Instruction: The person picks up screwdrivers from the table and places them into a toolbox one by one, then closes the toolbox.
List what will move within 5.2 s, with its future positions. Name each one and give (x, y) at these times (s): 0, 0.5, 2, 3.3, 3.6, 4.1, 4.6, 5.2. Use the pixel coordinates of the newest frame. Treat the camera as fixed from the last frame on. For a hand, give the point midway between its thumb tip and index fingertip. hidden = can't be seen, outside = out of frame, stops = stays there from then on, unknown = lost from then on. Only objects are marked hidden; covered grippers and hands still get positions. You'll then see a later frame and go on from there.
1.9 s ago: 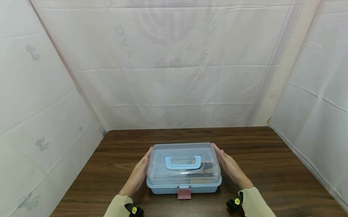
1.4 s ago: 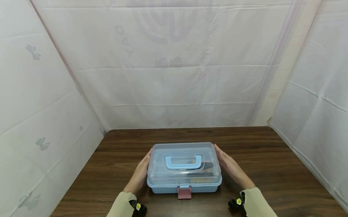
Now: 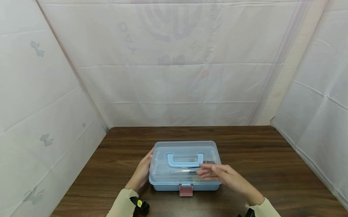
right hand: (202, 167) (197, 183) (192, 193) (187, 203) (187, 202) (187, 199) (187, 194) (187, 189)

